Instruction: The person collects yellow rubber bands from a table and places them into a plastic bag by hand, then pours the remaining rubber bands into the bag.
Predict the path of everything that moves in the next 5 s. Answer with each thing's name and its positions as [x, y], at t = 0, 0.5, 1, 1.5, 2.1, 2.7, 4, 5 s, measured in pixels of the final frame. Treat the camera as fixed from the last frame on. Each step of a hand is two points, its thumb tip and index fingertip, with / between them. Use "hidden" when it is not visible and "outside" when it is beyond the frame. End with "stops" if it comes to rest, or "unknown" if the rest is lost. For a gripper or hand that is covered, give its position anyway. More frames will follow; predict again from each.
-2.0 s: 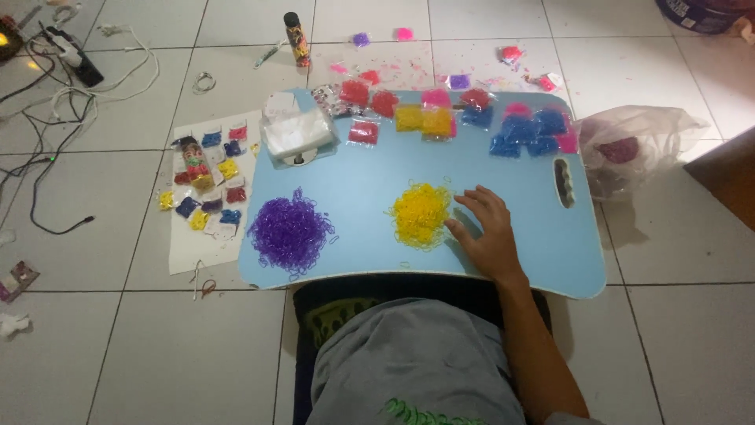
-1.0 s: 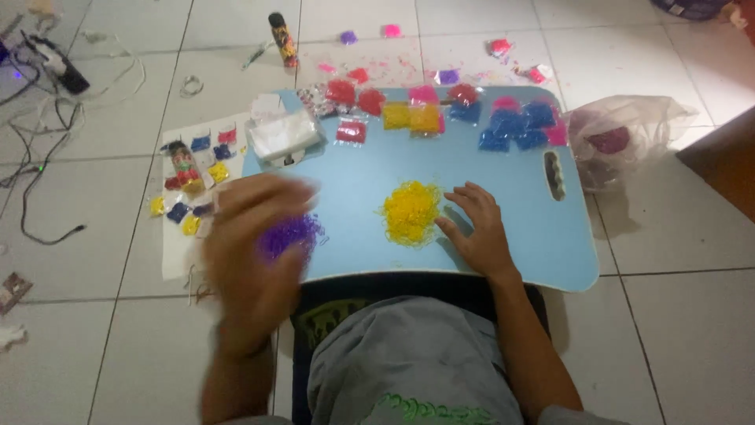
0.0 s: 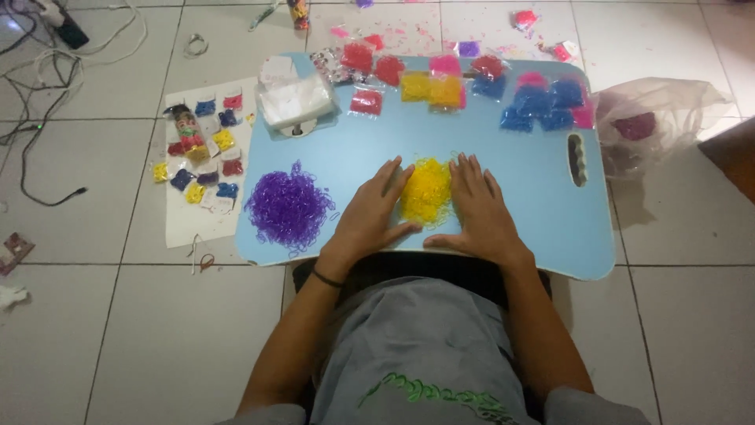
pile of yellow rubber bands: [427, 191] [430, 191] [424, 192] [420, 188] [422, 186] [422, 186] [426, 173] [432, 178]
left hand: [422, 225]/[414, 166] [442, 198]/[434, 153] [440, 195]/[428, 144] [428, 188]/[420, 144] [420, 185]/[418, 152] [421, 184]/[420, 149] [413, 178]/[413, 148] [411, 177]/[411, 151]
right hand: [420, 243]/[448, 162] [412, 232]/[439, 153] [406, 223]/[419, 158] [405, 213]/[418, 157] [415, 198]/[420, 156] [406, 232]/[436, 157] [433, 170]/[427, 156] [416, 197]/[422, 156]

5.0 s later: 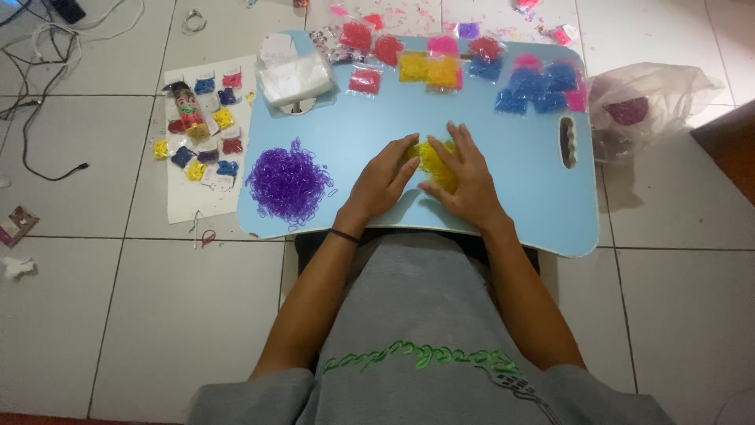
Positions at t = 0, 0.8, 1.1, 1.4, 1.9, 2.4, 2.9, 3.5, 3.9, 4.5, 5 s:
left hand: [415, 161]/[416, 135] [419, 166]/[417, 133] [419, 168]/[413, 124] [420, 171]/[418, 133] [421, 172]/[420, 134] [421, 173]/[421, 136] [418, 172]/[421, 146] [427, 186]/[430, 174] [425, 185]/[428, 171] [425, 179]/[427, 164] [422, 178]/[423, 162]
right hand: [420, 182]/[427, 141] [418, 178]/[422, 147] [421, 176]/[422, 151] [418, 181]/[430, 145] [423, 177]/[424, 156] [427, 174]/[426, 160] [431, 169]/[431, 164] [431, 172]/[431, 166] [430, 174]/[431, 164] stops

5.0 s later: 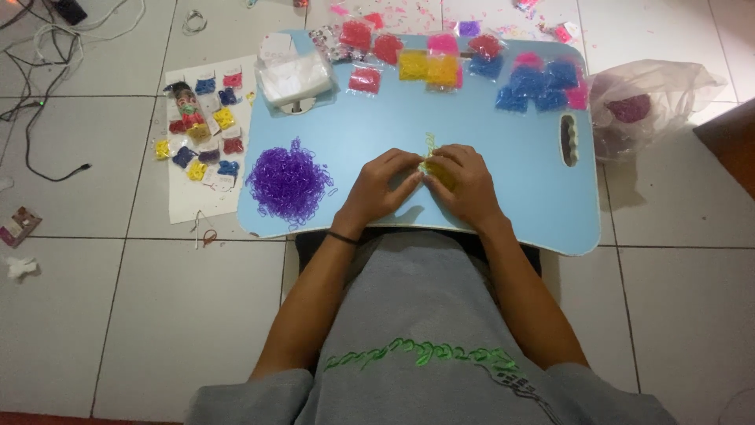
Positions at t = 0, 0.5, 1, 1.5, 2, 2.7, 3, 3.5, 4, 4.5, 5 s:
pile of yellow rubber bands: [441, 171] [441, 163] [441, 167] [446, 168] [445, 169] [447, 169] [448, 168] [462, 171] stops
small clear plastic bag: hidden hidden hidden hidden hidden hidden hidden hidden hidden [263, 48] [432, 159]
left hand: [422, 177]/[423, 161] [431, 192]/[435, 142] [425, 173]/[430, 143] [425, 173]/[427, 154] [430, 179]/[434, 159] [424, 170]/[428, 155] [395, 163]/[402, 150] [201, 143]/[201, 138] [289, 80]/[283, 66] [275, 40]/[270, 38] [429, 172]/[438, 147]
right hand: [426, 177]/[427, 161] [422, 180]/[423, 166] [434, 167]/[434, 161] [425, 175]/[439, 142] [437, 165]/[436, 155] [439, 165]/[442, 153] [439, 163]/[442, 149] [442, 161]/[445, 150] [442, 164]/[446, 147] [442, 164]/[446, 148] [438, 173]/[440, 161]

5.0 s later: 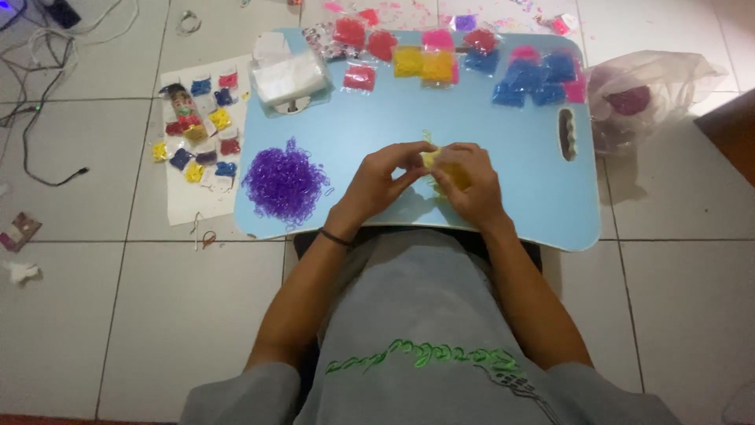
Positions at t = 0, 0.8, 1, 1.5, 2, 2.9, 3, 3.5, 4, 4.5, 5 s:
small clear plastic bag: [429, 158] [438, 154] [442, 157] [429, 175] [421, 200] stops
left hand: [426, 172]/[434, 146] [411, 162]/[414, 148] [417, 163]/[428, 139] [423, 177]/[422, 173] [413, 198]/[413, 196] [424, 207]/[428, 186] [428, 202]/[433, 186] [429, 217]/[437, 194] [434, 199]/[432, 190] [424, 207]/[429, 196] [426, 206]/[428, 190]
right hand: [435, 172]/[438, 160] [464, 154]/[466, 149] [458, 158]/[462, 155] [435, 184]/[443, 166] [431, 197]/[431, 193] [414, 227]/[408, 214] [414, 230]/[416, 217] [416, 253]/[418, 230] [421, 246]/[403, 214] [425, 236]/[404, 214] [422, 236]/[398, 204]

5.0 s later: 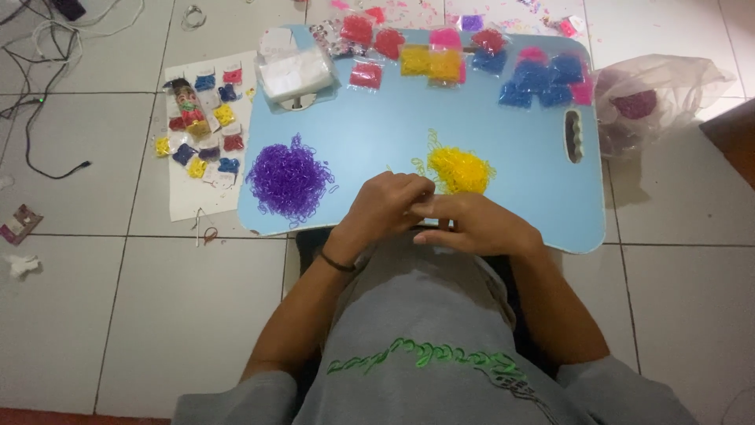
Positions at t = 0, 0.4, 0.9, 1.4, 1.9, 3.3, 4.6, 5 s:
small clear plastic bag: [420, 204] [419, 204] [417, 205] [400, 178] stops
left hand: [427, 206]/[430, 190] [436, 220]/[436, 203] [426, 208]/[429, 192] [415, 181]/[409, 171] stops
right hand: [424, 236]/[401, 204] [418, 259]/[409, 236] [430, 234]/[407, 202] [466, 166]/[477, 138] [445, 189]/[459, 143] [450, 181]/[458, 150] [450, 183]/[460, 153] [455, 182]/[465, 151]

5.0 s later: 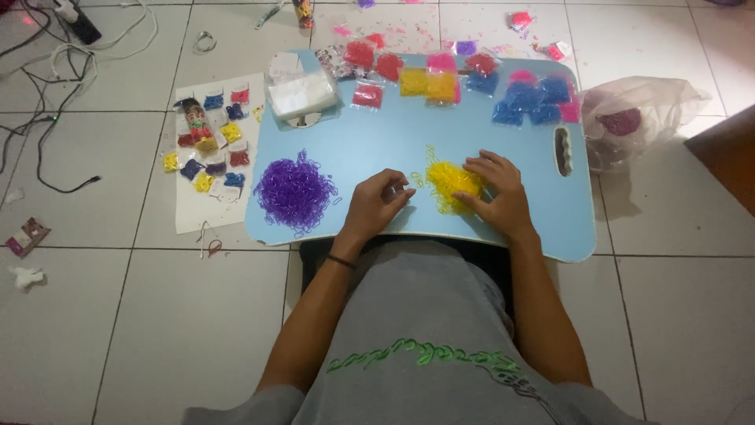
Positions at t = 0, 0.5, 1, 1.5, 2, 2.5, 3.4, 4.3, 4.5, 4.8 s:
right hand: [453, 196]/[462, 167] [473, 179]/[475, 179] [485, 172]/[487, 173] stops

